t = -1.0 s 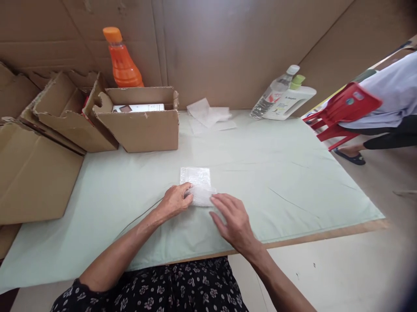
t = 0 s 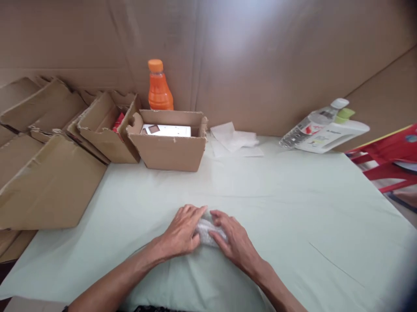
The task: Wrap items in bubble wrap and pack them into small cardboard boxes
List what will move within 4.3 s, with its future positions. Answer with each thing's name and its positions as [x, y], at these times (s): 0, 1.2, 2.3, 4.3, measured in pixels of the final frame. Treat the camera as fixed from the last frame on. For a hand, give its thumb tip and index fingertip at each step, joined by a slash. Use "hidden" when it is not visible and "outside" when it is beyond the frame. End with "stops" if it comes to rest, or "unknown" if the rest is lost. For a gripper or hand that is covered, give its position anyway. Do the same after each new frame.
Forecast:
open cardboard box with white carton: [169, 144] [167, 142] [173, 146] [77, 180]
bubble wrap strip: [208, 231] [198, 127] [202, 130] [67, 141]
left hand: [193, 235]/[207, 213] [162, 140]/[167, 134] [152, 157]/[146, 143] [121, 232]/[126, 226]
right hand: [213, 229]/[212, 226] [200, 124]/[199, 120] [202, 157]/[203, 150] [72, 121]/[73, 133]

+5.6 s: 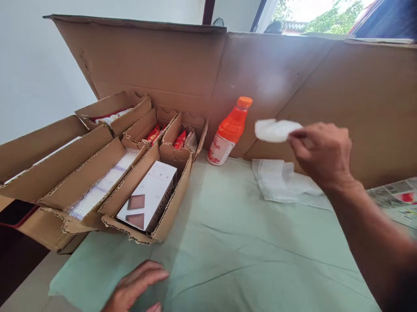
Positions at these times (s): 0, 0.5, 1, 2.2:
bubble wrap strip: [277, 131] [287, 171] stops
long bubble wrap sheet: [104, 185] [104, 185] hidden [106, 169]
left hand: [151, 296]/[160, 275] [154, 128]/[152, 130] [158, 135]/[156, 134] [130, 156]/[122, 160]
right hand: [289, 134]/[284, 140] [255, 177]/[257, 171] [254, 180]/[258, 172] [276, 189]/[272, 185]

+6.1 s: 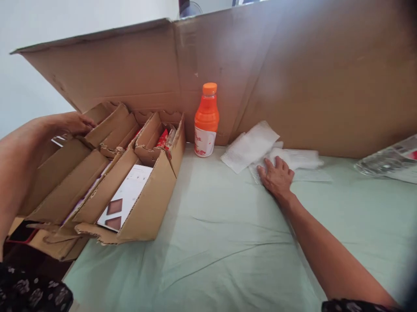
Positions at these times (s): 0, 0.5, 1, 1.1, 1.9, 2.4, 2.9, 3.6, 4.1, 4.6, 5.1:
open cardboard box with white carton: [130, 198] [130, 198] [130, 198] [130, 198] [130, 198] [130, 198] [167, 260] [217, 222] [254, 193] [244, 188] [246, 191]
small bubble wrap sheet: hidden hidden [226, 137] [287, 159] [268, 165] [268, 165] [268, 165] [268, 165] [268, 165] [287, 161] [303, 179]
right hand: [261, 165]/[265, 160] [260, 168]/[265, 161] [284, 177]/[287, 167] [290, 182]/[292, 172] [262, 177]/[260, 168] [264, 183]/[264, 173] [228, 230]/[220, 213] [283, 253]/[259, 230] [301, 185]/[287, 183] [290, 173]/[288, 172] [309, 176]/[303, 174]

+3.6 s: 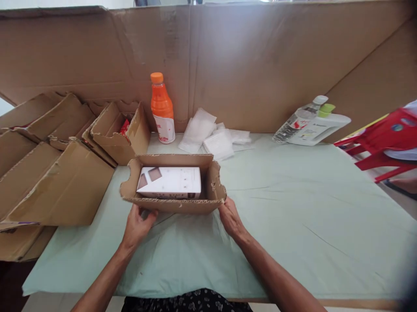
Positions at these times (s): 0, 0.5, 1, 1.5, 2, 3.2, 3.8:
open cardboard box with white carton: [173, 185] [200, 159] [196, 159] [196, 160] [195, 159] [194, 146] [194, 146]
bubble wrap strip: hidden hidden hidden hidden [255, 185] [250, 185] [234, 248]
small bubble wrap sheet: [218, 144] [218, 144] [230, 137] [239, 149] [256, 174] [251, 173] [236, 205]
left hand: [156, 210]/[151, 202] [177, 182]/[173, 176] [176, 182]/[172, 179] [176, 182]/[172, 179] [175, 184]/[170, 174] [187, 218]/[189, 208] [207, 218]/[196, 187]
right hand: [215, 193]/[204, 185] [230, 150]/[225, 151] [231, 145]/[230, 145] [239, 144]/[237, 144] [258, 193]/[252, 188] [260, 184]/[254, 179] [273, 206]/[262, 201]

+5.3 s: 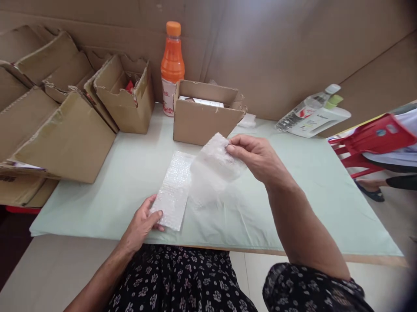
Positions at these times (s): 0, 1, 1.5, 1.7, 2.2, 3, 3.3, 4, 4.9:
bubble wrap strip: [175, 191] [162, 216] [174, 183] [175, 188] [172, 185] [175, 185] [174, 192] [170, 194] [218, 159]
small bubble wrap sheet: [214, 167] [176, 187] [176, 195] [175, 195] [171, 194] [176, 194] [173, 202] [171, 195] [217, 161]
left hand: [164, 209]/[160, 195] [152, 227]/[147, 205] [154, 209]/[159, 205] [157, 195]/[159, 191] [147, 209]/[149, 193] [164, 203]/[166, 186] [162, 215]/[170, 198] [164, 204]/[161, 189] [187, 154]/[184, 132]
right hand: [227, 149]/[228, 156] [181, 173]/[180, 173] [173, 200]/[167, 200] [195, 193]/[189, 191] [171, 222]/[167, 216] [178, 218]/[174, 211] [180, 211]/[173, 207] [180, 202]/[176, 195] [224, 166]/[221, 161]

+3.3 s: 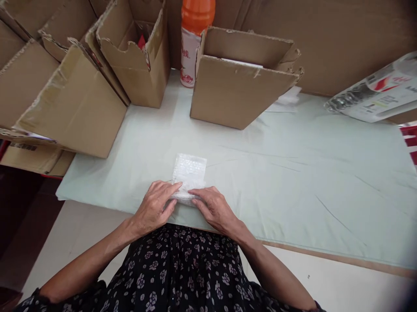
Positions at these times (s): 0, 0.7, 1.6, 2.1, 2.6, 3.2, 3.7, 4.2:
open cardboard box with white carton: [240, 82] [240, 82] [240, 82] [247, 83] [248, 77] [247, 73] [239, 89] [247, 130]
bubble wrap strip: [188, 178] [185, 179] [246, 145] [291, 74] [281, 76] [271, 77] [277, 76] [289, 135]
small bubble wrap sheet: [187, 186] [185, 179] [246, 145] [291, 74] [281, 76] [271, 77] [277, 76] [289, 135]
left hand: [175, 198]/[184, 183] [177, 188]/[175, 172] [207, 134]/[207, 105] [215, 77]/[233, 47] [213, 80]/[232, 52] [214, 78]/[232, 52] [203, 94]/[199, 75] [202, 152]/[195, 134]
right hand: [193, 197]/[186, 191] [194, 187]/[190, 179] [254, 152]/[250, 146] [300, 64]/[302, 65] unknown

